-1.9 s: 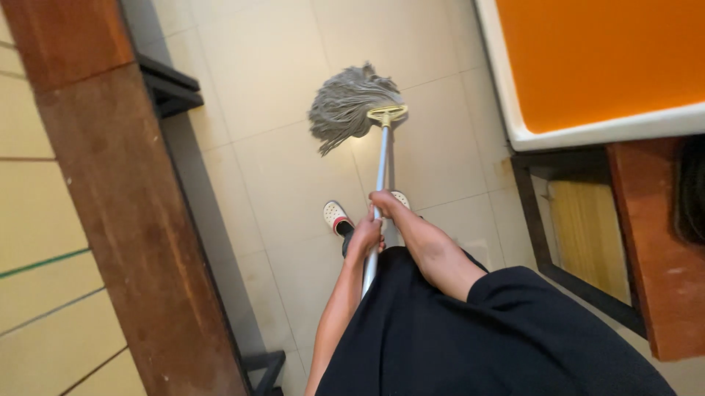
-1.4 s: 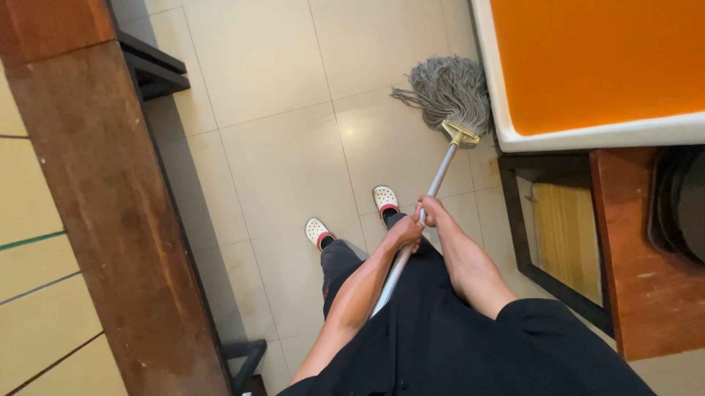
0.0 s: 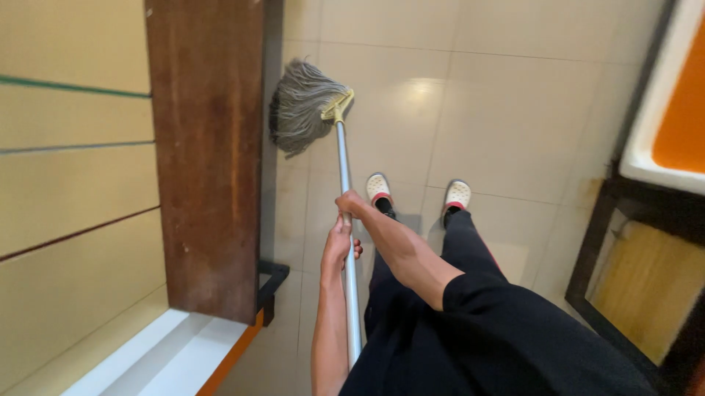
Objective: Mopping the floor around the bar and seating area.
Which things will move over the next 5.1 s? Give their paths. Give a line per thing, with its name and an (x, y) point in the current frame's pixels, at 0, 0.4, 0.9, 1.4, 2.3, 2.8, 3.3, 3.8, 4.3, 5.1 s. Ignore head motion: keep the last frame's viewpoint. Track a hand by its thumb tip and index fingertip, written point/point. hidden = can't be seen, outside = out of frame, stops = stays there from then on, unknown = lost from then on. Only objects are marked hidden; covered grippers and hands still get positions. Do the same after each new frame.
grey string mop with silver handle: (342, 148) (504, 150) (528, 170) (360, 154) (396, 156) (533, 211) (453, 173) (307, 196) (338, 189) (527, 239)
left hand: (346, 218)/(345, 211) (469, 219)/(467, 209) (489, 234)/(489, 212) (357, 235)/(355, 222) (381, 235)/(380, 223) (484, 263)/(486, 253) (416, 244)/(418, 225) (314, 274)/(311, 264) (341, 266)/(343, 258) (490, 293)/(489, 278)
right hand: (337, 202)/(340, 206) (453, 192)/(451, 193) (478, 202)/(474, 204) (354, 205)/(356, 210) (372, 206)/(373, 206) (478, 234)/(472, 239) (422, 208)/(419, 211) (314, 246)/(316, 251) (333, 237)/(333, 241) (479, 249)/(479, 254)

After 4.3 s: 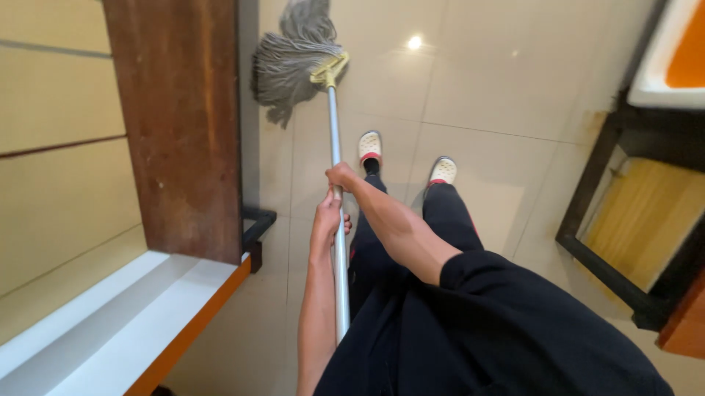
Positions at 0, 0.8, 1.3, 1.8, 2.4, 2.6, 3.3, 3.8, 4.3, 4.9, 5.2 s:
grey string mop with silver handle: (334, 113) (538, 169) (404, 135) (284, 195) (374, 140) (457, 133) (486, 161) (302, 170) (302, 175) (489, 196) (509, 234)
left hand: (338, 193)/(340, 187) (498, 222)/(497, 208) (383, 219)/(386, 207) (300, 271)/(298, 262) (365, 220)/(368, 212) (428, 206)/(430, 203) (439, 230)/(444, 215) (313, 255)/(312, 243) (308, 256)/(313, 247) (445, 260)/(449, 246) (467, 280)/(468, 275)
right hand: (327, 173)/(328, 178) (483, 187)/(483, 191) (380, 184)/(379, 188) (309, 253)/(310, 250) (354, 199)/(356, 202) (413, 178)/(408, 182) (443, 192)/(438, 199) (320, 220)/(324, 222) (326, 230)/(327, 225) (447, 225)/(445, 230) (467, 247)/(464, 253)

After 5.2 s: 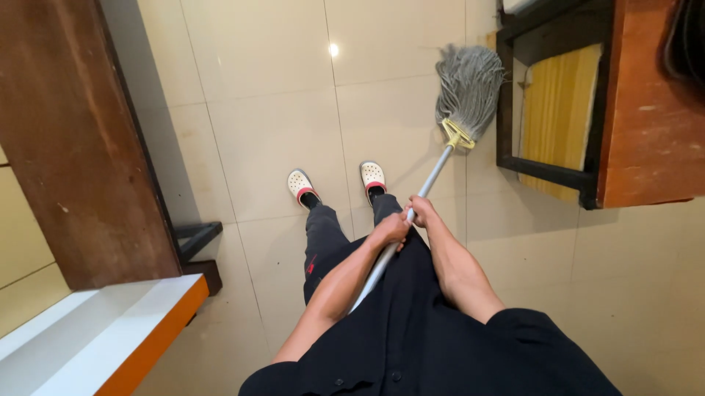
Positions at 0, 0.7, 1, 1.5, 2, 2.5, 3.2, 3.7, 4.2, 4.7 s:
grey string mop with silver handle: (439, 165) (264, 152) (226, 200) (278, 168) (446, 186) (422, 189) (227, 228) (226, 235) (359, 200) (447, 227)
left hand: (411, 218)/(412, 215) (289, 239)/(286, 228) (262, 277)/(263, 268) (291, 256)/(293, 246) (407, 253)/(410, 250) (384, 261)/(389, 248) (254, 321)/(253, 307) (247, 320)/(254, 311) (345, 280)/(350, 273) (418, 292)/(417, 288)
right hand: (410, 195)/(409, 202) (305, 216)/(307, 214) (282, 259)/(282, 254) (302, 235)/(298, 232) (396, 216)/(393, 217) (387, 221)/(387, 223) (277, 275)/(278, 270) (264, 278)/(266, 279) (343, 246)/(343, 246) (411, 245)/(407, 248)

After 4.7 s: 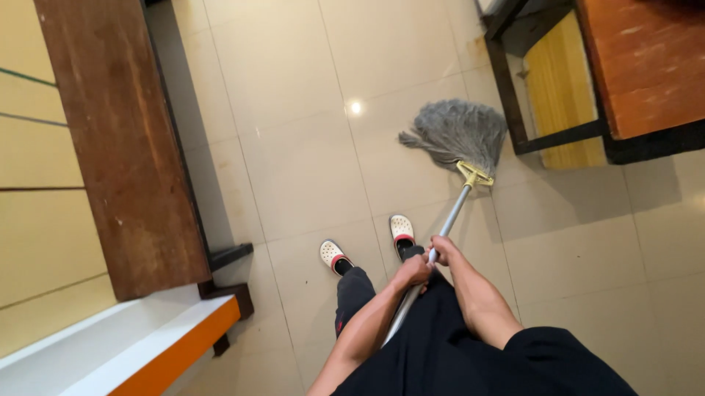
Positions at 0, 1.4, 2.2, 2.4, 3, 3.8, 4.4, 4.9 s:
grey string mop with silver handle: (458, 204) (264, 259) (457, 226) (490, 257) (420, 236) (305, 332) (354, 266) (436, 248)
left hand: (432, 261)/(433, 260) (285, 335)/(286, 323) (431, 296)/(429, 296) (459, 315)/(455, 314) (415, 318)/(416, 305) outside/(354, 395) (391, 344)/(391, 334) (447, 321)/(446, 309)
right hand: (431, 238)/(428, 242) (296, 304)/(299, 307) (425, 269)/(423, 271) (459, 285)/(457, 288) (418, 273)/(417, 276) (368, 358)/(367, 357) (383, 311)/(381, 313) (434, 273)/(437, 279)

